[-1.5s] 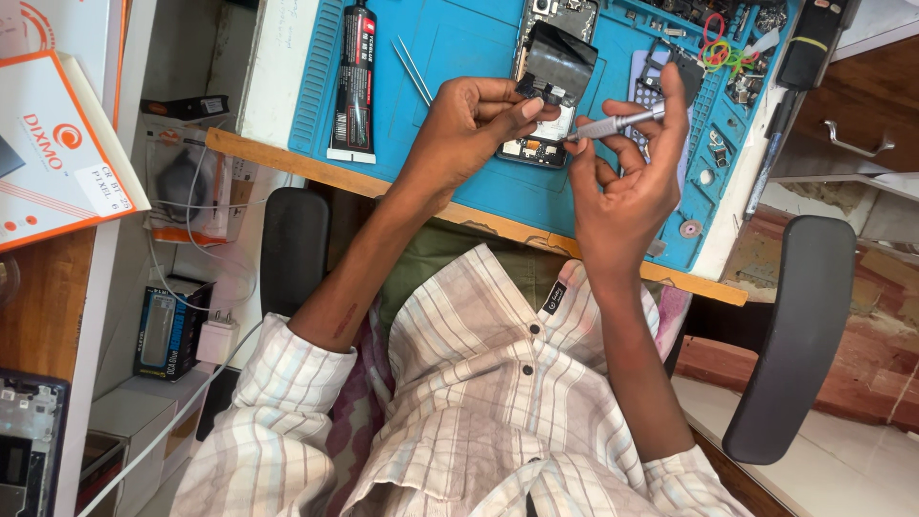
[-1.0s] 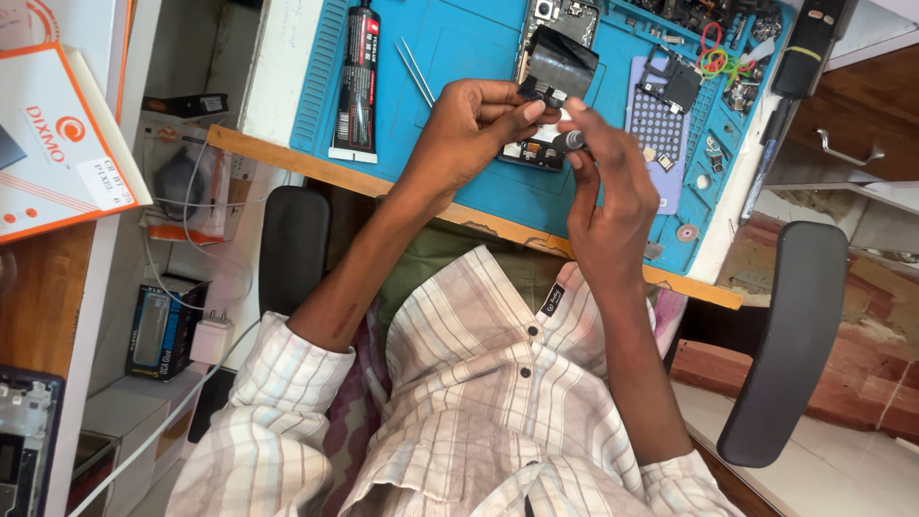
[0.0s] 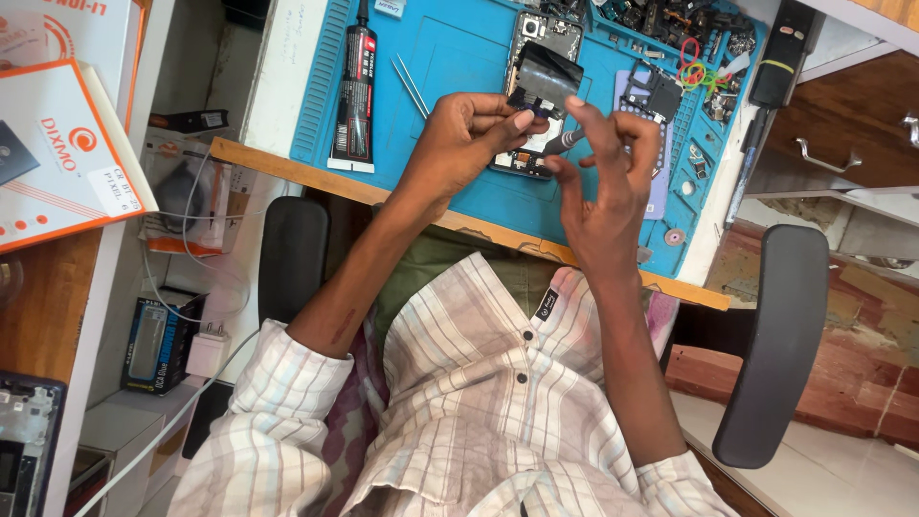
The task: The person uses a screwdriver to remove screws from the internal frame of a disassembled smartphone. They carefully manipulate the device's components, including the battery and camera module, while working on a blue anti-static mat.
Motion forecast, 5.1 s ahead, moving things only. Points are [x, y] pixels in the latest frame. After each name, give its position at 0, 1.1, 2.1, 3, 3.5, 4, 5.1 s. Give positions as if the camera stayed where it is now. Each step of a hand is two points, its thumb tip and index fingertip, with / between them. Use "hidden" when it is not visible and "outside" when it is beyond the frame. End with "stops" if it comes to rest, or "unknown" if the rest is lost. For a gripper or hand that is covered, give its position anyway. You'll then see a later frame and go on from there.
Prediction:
opened smartphone: [537, 95] [537, 99] [536, 102] [535, 101] [534, 100] [538, 100] [537, 145]
silver precision screwdriver: [566, 139] [563, 146] [566, 149] [559, 146] [561, 145] [614, 112] hidden
black motherboard cover plate: [652, 92] [652, 92] [652, 92] [652, 92] [652, 92] [652, 92] [670, 84]
left hand: [530, 113]/[539, 120] [499, 89]/[510, 86] [501, 90]/[512, 87] [498, 88]/[512, 85] [497, 85]/[509, 84] [498, 86]/[506, 80] [512, 95]/[522, 86]
right hand: [561, 157]/[571, 107] [566, 159]/[569, 111] [557, 163]/[577, 115] [562, 162]/[568, 108] [541, 161]/[573, 109] [597, 114]/[661, 67] [668, 110]/[693, 86]

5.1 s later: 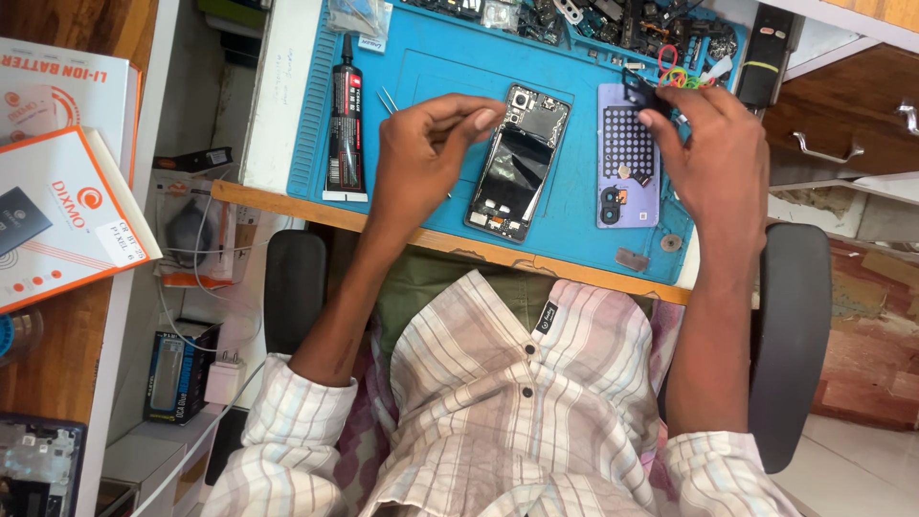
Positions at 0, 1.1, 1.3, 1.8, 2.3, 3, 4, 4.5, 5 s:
opened smartphone: [518, 162] [509, 167] [503, 165] [502, 165] [497, 165] [501, 168] [530, 157] stops
silver precision screwdriver: hidden hidden hidden hidden hidden hidden [729, 174] [720, 141] [681, 139]
black motherboard cover plate: [645, 95] [528, 87] [523, 105] [523, 99] [515, 115] [514, 119] [548, 113] stops
left hand: [490, 117]/[499, 107] [530, 177]/[541, 167] [522, 167]/[537, 156] [501, 151]/[518, 140] [486, 126]/[494, 115] [477, 141]/[498, 112] [588, 172]/[640, 127] [646, 181]/[649, 168] [516, 92]/[517, 64]
right hand: [646, 119]/[669, 94] [560, 99]/[564, 98] [545, 116]/[547, 109] [555, 106]/[559, 96] [534, 142]/[528, 131] [533, 129]/[533, 101] [854, 49]/[811, 72] [785, 107]/[807, 72] [636, 106]/[636, 91]

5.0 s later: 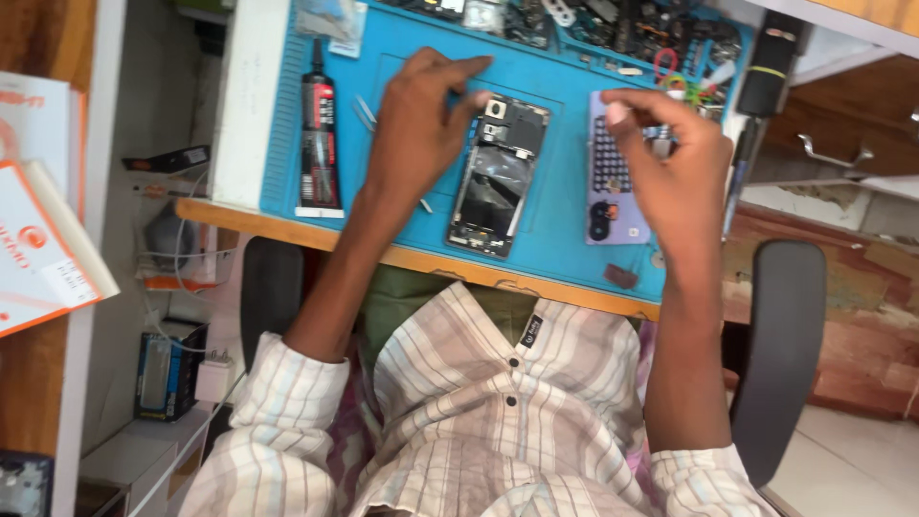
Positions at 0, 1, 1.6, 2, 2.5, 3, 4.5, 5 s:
opened smartphone: [498, 175] [491, 175] [491, 192] [494, 197] [488, 194] [471, 193] [481, 193] [479, 189]
black motherboard cover plate: [515, 126] [508, 138] [508, 152] [511, 154] [515, 154] [489, 155] [498, 152] [491, 140]
left hand: [490, 93]/[491, 62] [490, 120]/[498, 107] [496, 128]/[501, 105] [493, 140]/[501, 102] [498, 141]/[506, 107] [493, 140]/[502, 101] [528, 151]/[516, 117] [521, 139]/[511, 99]
right hand: [613, 109]/[614, 91] [555, 139]/[550, 122] [550, 133]/[547, 134] [550, 131]/[546, 127] [524, 130]/[543, 122] [534, 116]/[537, 113] [567, 133]/[545, 120] [554, 148]/[538, 144]

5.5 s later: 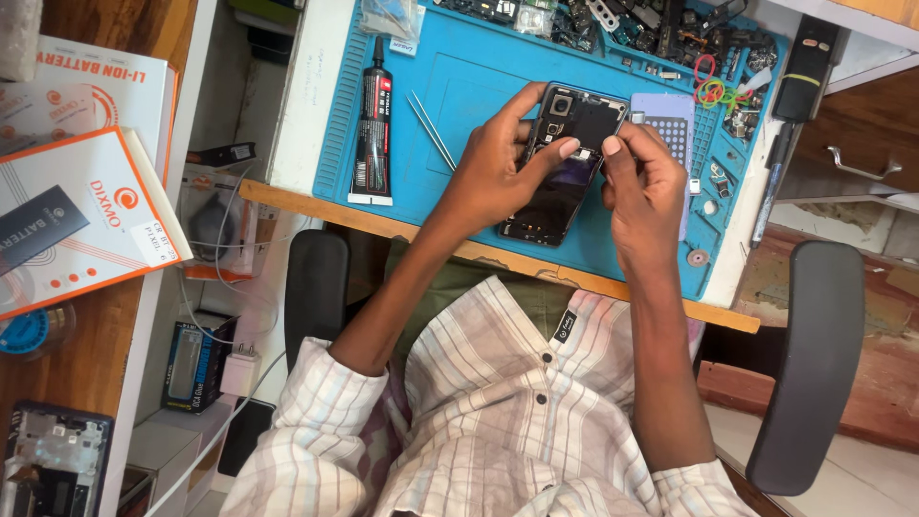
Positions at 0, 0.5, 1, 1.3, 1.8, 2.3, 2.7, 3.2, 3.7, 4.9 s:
silver precision screwdriver: hidden hidden hidden hidden [644, 128] [661, 113] [652, 120] [650, 105] [643, 108] [660, 135]
black motherboard cover plate: [582, 122] [583, 123] [589, 121] [588, 120] [579, 126] [582, 139] [569, 139] stops
left hand: [577, 145]/[565, 91] [572, 151]/[564, 90] [556, 150]/[566, 92] [556, 150]/[566, 90] [582, 149]/[576, 113] [595, 148]/[587, 125] [588, 145]/[582, 123] [582, 148]/[563, 133] [591, 145]/[572, 126] [589, 153]/[569, 131]
right hand: [608, 137]/[595, 138] [609, 143]/[598, 131] [610, 141]/[599, 127] [609, 143]/[599, 127] [600, 150]/[598, 136] [625, 128]/[611, 115] [588, 134]/[605, 118] [593, 125]/[608, 122] [602, 136]/[616, 127] [598, 146]/[607, 133]

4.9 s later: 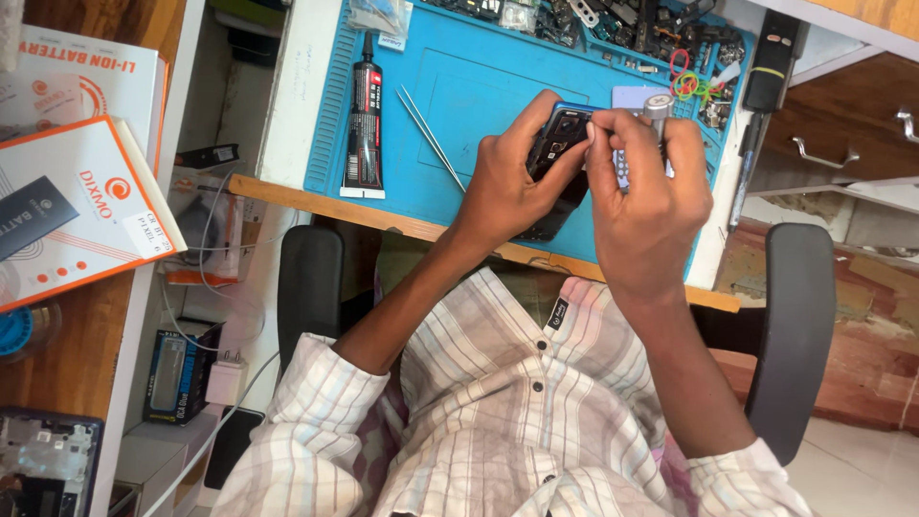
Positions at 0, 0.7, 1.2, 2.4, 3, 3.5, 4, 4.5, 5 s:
silver precision screwdriver: [656, 124] [642, 99] [683, 106] [629, 116] [662, 66] [666, 92] [664, 105] stops
right hand: [596, 136]/[605, 123] [590, 130]/[603, 129] [671, 142]/[653, 156] [593, 128]/[603, 118] [605, 122]/[619, 110] [590, 119]/[596, 106] [598, 124]/[601, 110] [593, 126]/[598, 111] [600, 121]/[596, 109]

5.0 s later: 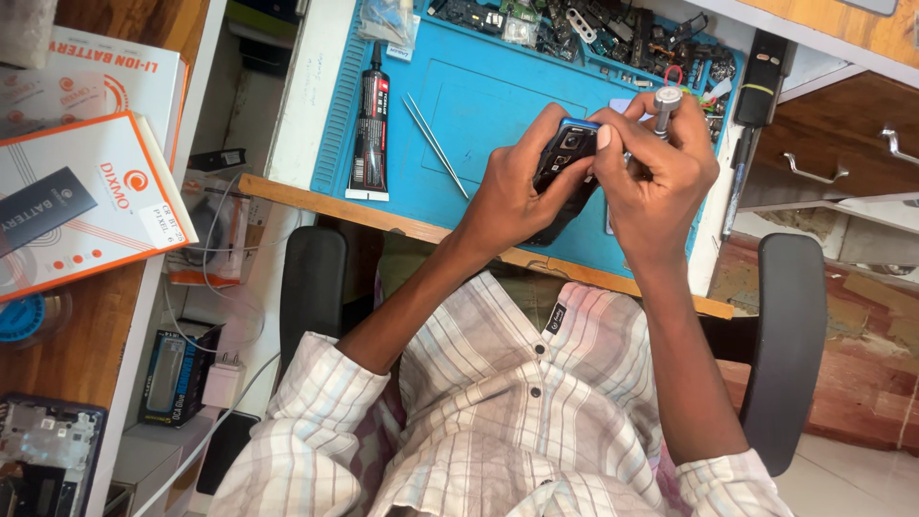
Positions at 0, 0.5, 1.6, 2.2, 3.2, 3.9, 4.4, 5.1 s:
opened smartphone: [564, 181] [563, 178] [567, 179] [568, 177] [564, 179] [557, 173] [541, 167] [528, 170]
silver precision screwdriver: [663, 113] [660, 115] [677, 113] [801, 166] [663, 113] [654, 101] [621, 99] [588, 90]
black motherboard cover plate: [577, 145] [575, 143] [580, 148] [588, 143] [581, 149] [579, 134] [560, 123] [541, 124]
left hand: [589, 158]/[571, 137] [586, 157]/[568, 134] [594, 166]/[572, 134] [593, 154]/[567, 135] [560, 126]/[568, 130] [552, 117]/[566, 109] [528, 112]/[538, 89] [505, 127]/[513, 99]
right hand: [603, 126]/[599, 115] [599, 125]/[600, 116] [609, 132]/[617, 129] [792, 154]/[774, 166] [590, 131]/[602, 128] [596, 120]/[595, 115] [566, 104]/[578, 99] [547, 108]/[557, 99]

